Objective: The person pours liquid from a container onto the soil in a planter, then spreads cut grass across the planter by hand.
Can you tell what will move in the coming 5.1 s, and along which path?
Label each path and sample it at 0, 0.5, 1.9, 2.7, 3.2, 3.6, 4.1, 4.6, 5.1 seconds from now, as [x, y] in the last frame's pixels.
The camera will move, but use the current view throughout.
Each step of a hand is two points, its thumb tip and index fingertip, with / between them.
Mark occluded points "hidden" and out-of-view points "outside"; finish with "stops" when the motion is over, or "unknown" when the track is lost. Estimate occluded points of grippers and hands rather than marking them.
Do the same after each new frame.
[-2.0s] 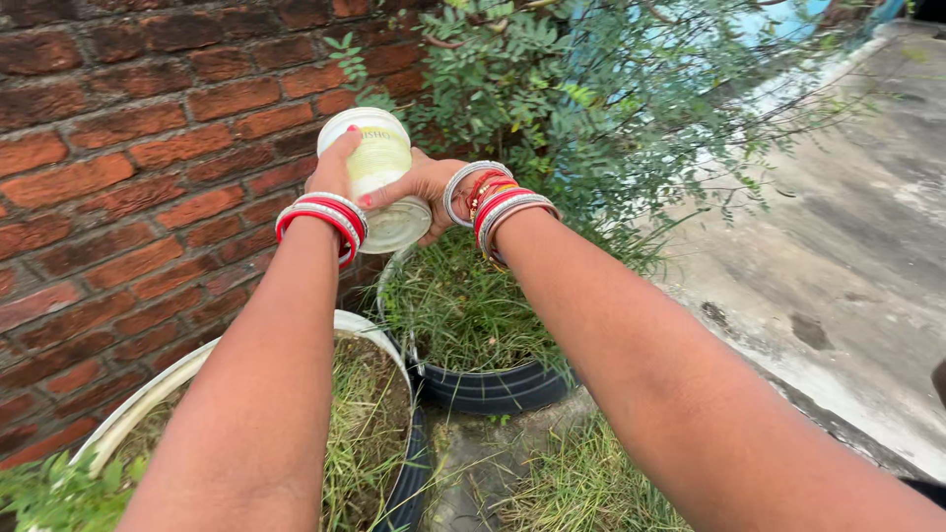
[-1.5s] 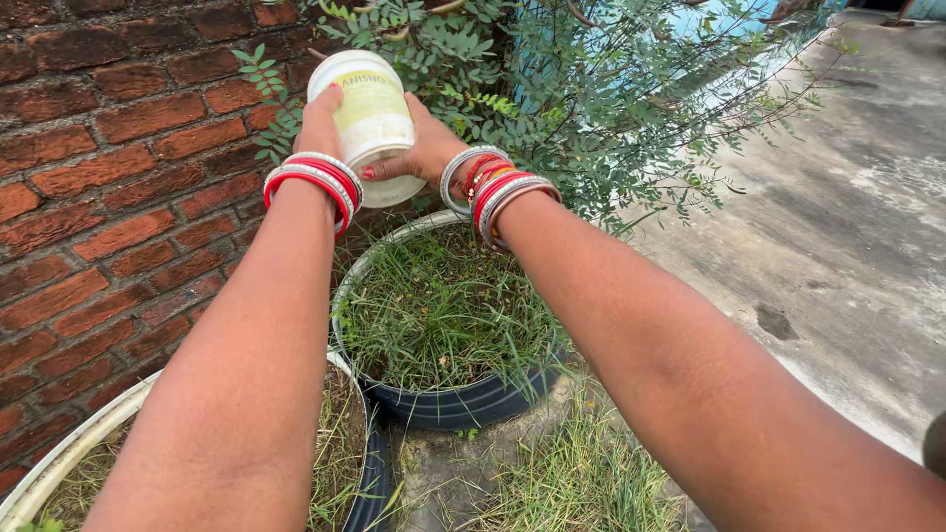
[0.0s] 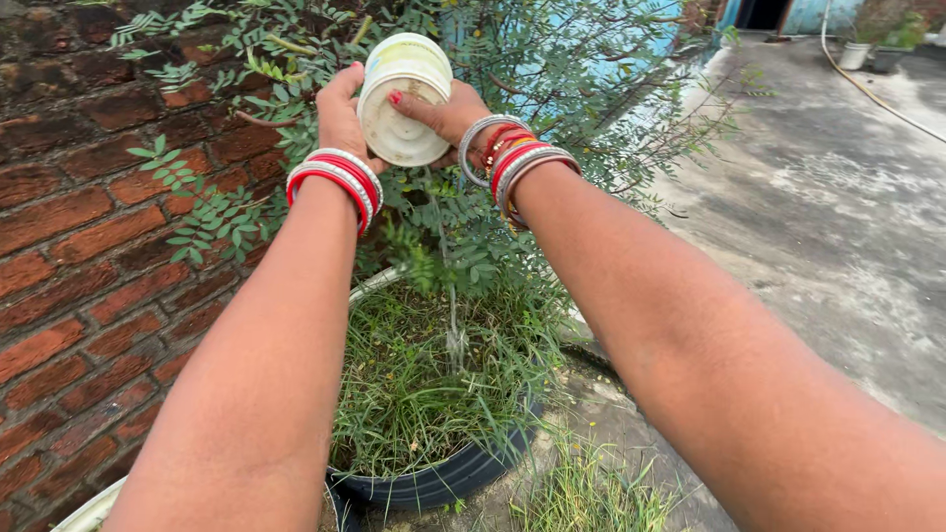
white plastic container: [405, 100] [406, 104] [413, 102] [416, 100] [414, 101] [417, 95] [431, 72] [433, 72] [437, 68]
left hand: [355, 60]/[406, 72] [356, 66]/[409, 76] [368, 60]/[411, 66] [369, 55]/[409, 64] [372, 52]/[422, 60] [373, 52]/[411, 67] [380, 26]/[412, 58] [379, 30]/[411, 57] [382, 14]/[414, 58]
right hand: [392, 99]/[402, 99] [394, 101]/[408, 109] [404, 89]/[424, 102] [406, 80]/[427, 101] [406, 82]/[423, 98] [409, 72]/[425, 96] [428, 37]/[443, 70] [432, 37]/[446, 75] [437, 28]/[442, 70]

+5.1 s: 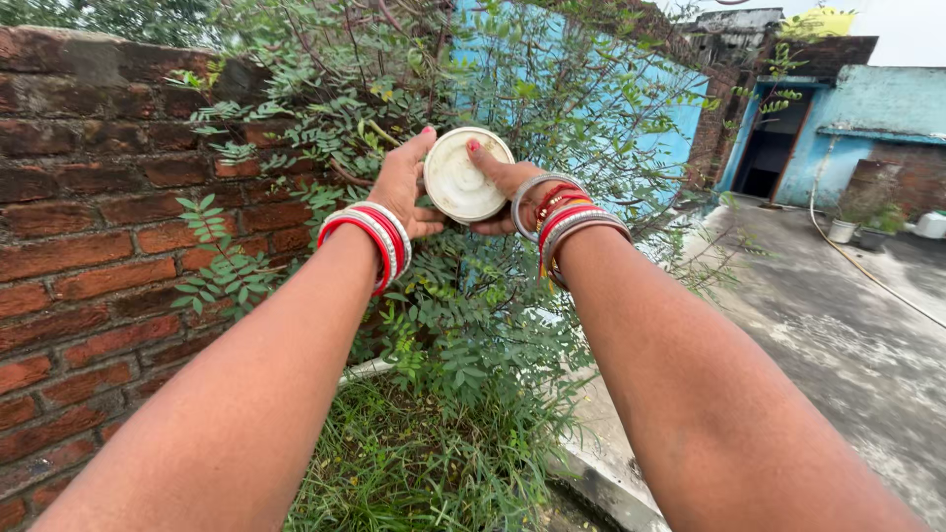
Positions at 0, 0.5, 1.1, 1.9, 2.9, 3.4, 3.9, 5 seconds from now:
white plastic container: [469, 176] [471, 167] [470, 163] [473, 174] [466, 174] [466, 175] [422, 181] [108, 459]
left hand: [428, 128]/[449, 165] [428, 119]/[450, 152] [432, 116]/[450, 149] [435, 127]/[458, 151] [427, 126]/[443, 151] [427, 129]/[445, 152] [390, 148]/[420, 161] outside
right hand: [473, 145]/[472, 178] [477, 134]/[473, 167] [475, 131]/[473, 164] [478, 136]/[469, 174] [474, 138]/[472, 183] [478, 138]/[473, 190] [440, 149]/[428, 202] [132, 426]/[177, 415]

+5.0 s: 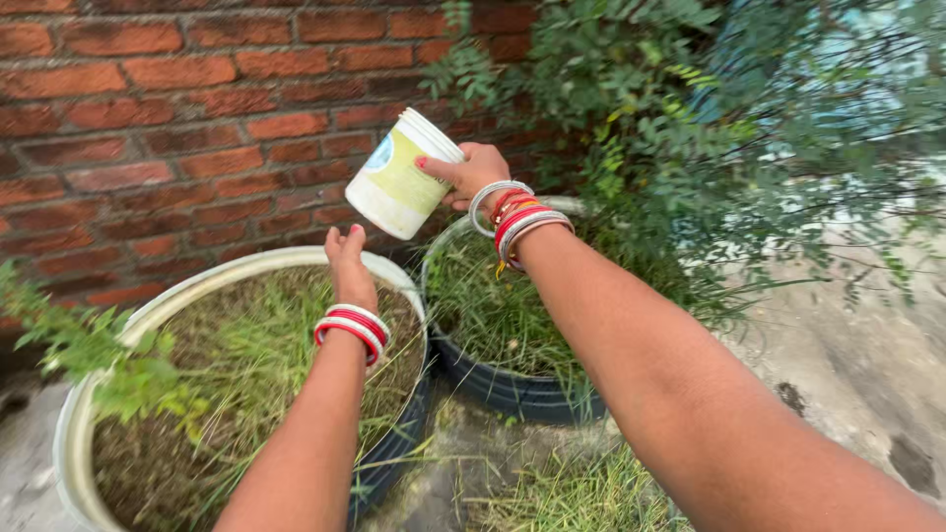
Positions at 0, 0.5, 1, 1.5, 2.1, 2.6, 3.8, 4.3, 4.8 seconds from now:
white plastic container: [404, 174] [330, 242] [350, 300] [401, 357] [390, 355] [453, 396] [459, 481] stops
bunch of cut grass: [273, 355] [273, 355] [273, 355] [273, 355] [273, 355] [273, 355] [303, 433] [299, 419] [316, 417]
left hand: [357, 224]/[335, 222] [312, 348]/[255, 340] [313, 394]/[268, 392] [349, 438]/[318, 430] [358, 428]/[314, 417] [353, 447]/[308, 436] [323, 440]/[280, 425] [301, 400]/[297, 399] [313, 399]/[293, 402]
right hand: [420, 158]/[438, 166] [339, 236]/[366, 239] [351, 303]/[370, 295] [400, 378]/[413, 372] [387, 373]/[395, 367] [458, 413]/[469, 400] [330, 427]/[334, 400] [321, 422]/[325, 392] [354, 409]/[352, 393]

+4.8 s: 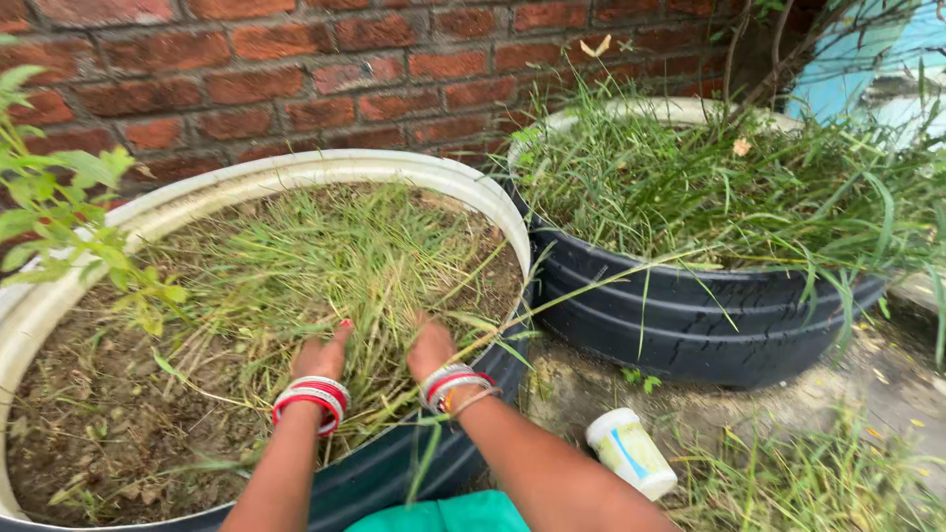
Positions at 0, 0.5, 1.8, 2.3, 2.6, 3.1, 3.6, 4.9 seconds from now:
bunch of cut grass: [355, 288] [341, 286] [328, 291] [324, 282] [318, 295] [319, 289] [315, 301] [312, 314]
left hand: [348, 325]/[317, 336] [354, 364]/[340, 373] [345, 367]/[330, 372] [367, 305]/[360, 327] [330, 328]/[283, 338] [334, 352]/[335, 353] [324, 348]/[309, 352] [277, 442]/[235, 445]
right hand: [413, 343]/[409, 319] [367, 353]/[390, 338] [374, 351]/[383, 307] [380, 342]/[379, 321] [391, 344]/[387, 326] [359, 378]/[371, 300] [393, 340]/[377, 325] [384, 359]/[366, 335]

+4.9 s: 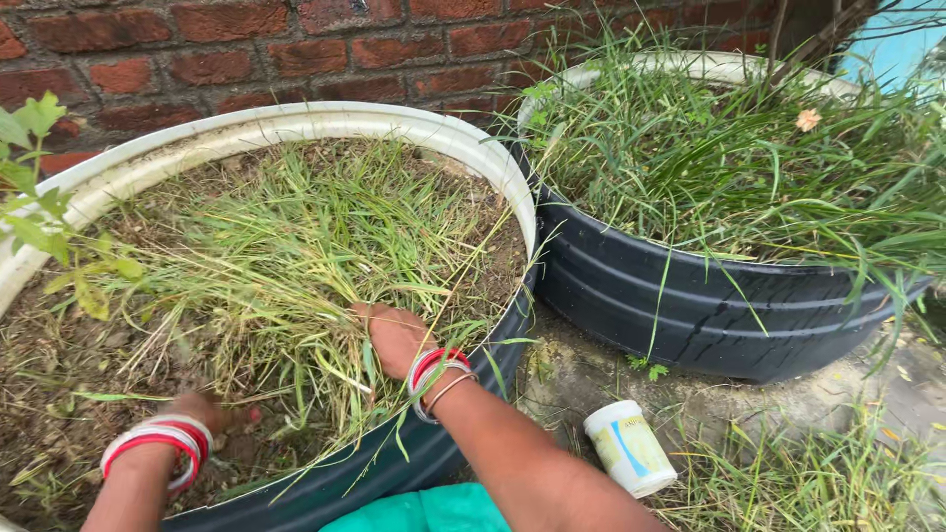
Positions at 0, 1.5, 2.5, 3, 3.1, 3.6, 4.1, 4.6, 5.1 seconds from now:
left hand: [264, 414]/[221, 415] [333, 361]/[330, 348] [336, 387]/[328, 390] [342, 392]/[337, 392] [341, 395]/[330, 395] [350, 403]/[348, 382] [328, 401]/[327, 391] [328, 404]/[322, 387] [338, 405]/[331, 378]
right hand: [377, 336]/[358, 309] [377, 328]/[363, 296] [381, 327]/[363, 299] [373, 321]/[354, 295] [371, 317]/[360, 303] [376, 330]/[359, 304] [367, 324]/[361, 314] [362, 327]/[358, 323] [373, 320]/[354, 300]

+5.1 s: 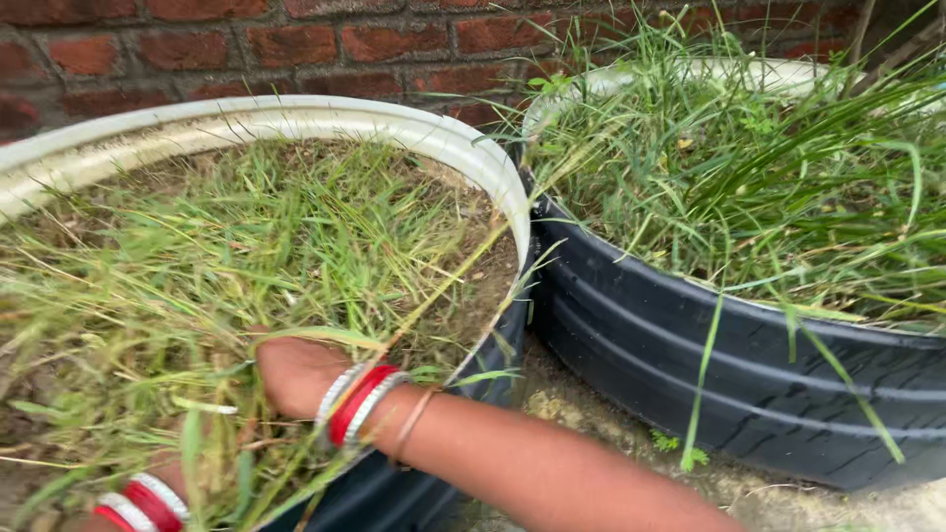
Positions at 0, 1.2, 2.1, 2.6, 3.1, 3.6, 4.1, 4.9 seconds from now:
bunch of cut grass: [207, 303] [199, 290] [230, 258] [255, 250] [273, 265] [293, 263] [269, 284] [246, 262]
left hand: [261, 460]/[260, 424] [285, 446]/[290, 414] [257, 294]/[251, 281] [247, 287]/[234, 285] [140, 255]/[169, 243] [276, 323]/[268, 321] [237, 312]/[230, 311] [240, 328]/[183, 317]
right hand: [275, 365]/[256, 336] [281, 364]/[282, 339] [238, 351]/[259, 261] [252, 359]/[280, 256] [298, 260]/[331, 247] [337, 297]/[355, 273] [191, 320]/[175, 244] [341, 217]/[357, 211]

